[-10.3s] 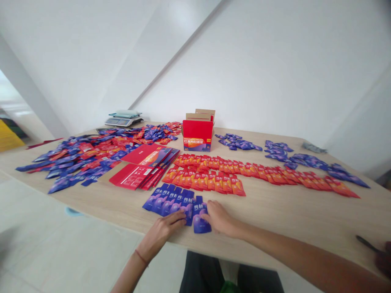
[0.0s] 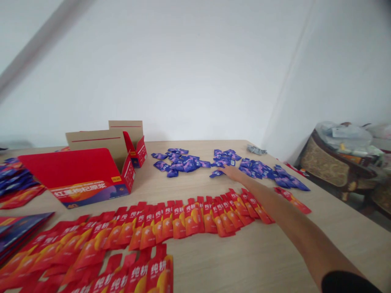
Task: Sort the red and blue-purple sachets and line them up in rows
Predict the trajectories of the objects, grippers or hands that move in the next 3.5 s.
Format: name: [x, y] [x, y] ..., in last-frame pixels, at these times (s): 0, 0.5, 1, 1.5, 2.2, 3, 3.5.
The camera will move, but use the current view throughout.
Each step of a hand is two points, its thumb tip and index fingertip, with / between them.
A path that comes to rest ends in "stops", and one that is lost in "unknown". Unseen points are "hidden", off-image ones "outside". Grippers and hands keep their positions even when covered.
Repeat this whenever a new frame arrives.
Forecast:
blue-purple sachet: [218, 173] [220, 162] [180, 268] hidden hidden hidden hidden
blue-purple sachet: hidden hidden [204, 259] outside outside hidden hidden
right hand: [226, 171]/[218, 168] [236, 166]/[226, 160] [215, 260]/[185, 246] outside unknown

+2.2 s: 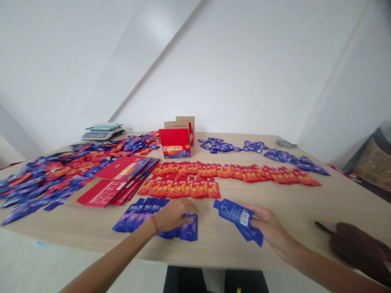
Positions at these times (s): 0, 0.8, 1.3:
blue-purple sachet: [189, 226] [184, 225] [181, 224]
blue-purple sachet: [235, 213] [212, 227] [196, 220]
blue-purple sachet: [249, 230] [229, 234] [236, 208]
left hand: [193, 222]/[198, 220] [212, 217]/[217, 213] [192, 220]/[194, 225]
right hand: [248, 220]/[239, 207] [226, 231]/[218, 215] [245, 213]/[232, 205]

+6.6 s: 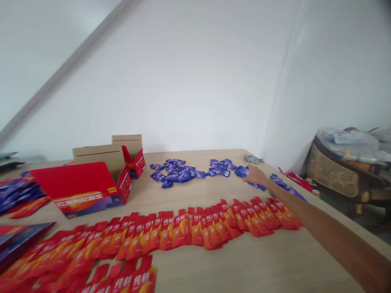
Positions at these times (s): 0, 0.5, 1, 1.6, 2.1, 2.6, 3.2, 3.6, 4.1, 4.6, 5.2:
bunch of blue-purple sachets: [249, 175] outside outside outside outside outside outside hidden outside outside outside
right hand: [245, 181]/[245, 171] outside unknown

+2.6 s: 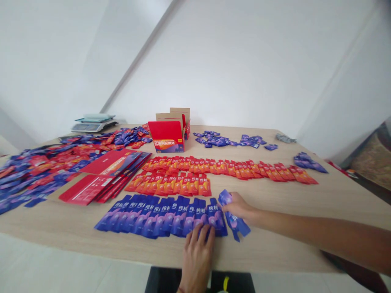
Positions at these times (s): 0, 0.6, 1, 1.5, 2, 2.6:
bunch of blue-purple sachets: [234, 216] [236, 218] [241, 224] [245, 214] [243, 218] [236, 220]
left hand: [208, 240]/[215, 229] [230, 231]/[218, 216] [218, 223]/[226, 221] [209, 238]/[217, 233] [211, 239]/[218, 232] [205, 244]/[213, 229]
right hand: [221, 210]/[223, 205] [230, 203]/[230, 198] [235, 231]/[235, 228] [230, 212]/[234, 207] [247, 220]/[237, 215] [239, 242]/[229, 218]

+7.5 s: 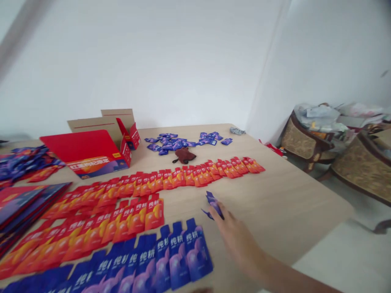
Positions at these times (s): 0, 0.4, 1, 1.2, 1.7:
bunch of blue-purple sachets: [213, 206] [207, 232] [220, 237] [222, 237] [230, 240]
right hand: [226, 225]/[209, 208] [211, 240]/[205, 220] [228, 232]/[224, 214] [229, 230]/[226, 212] [237, 271]/[231, 233]

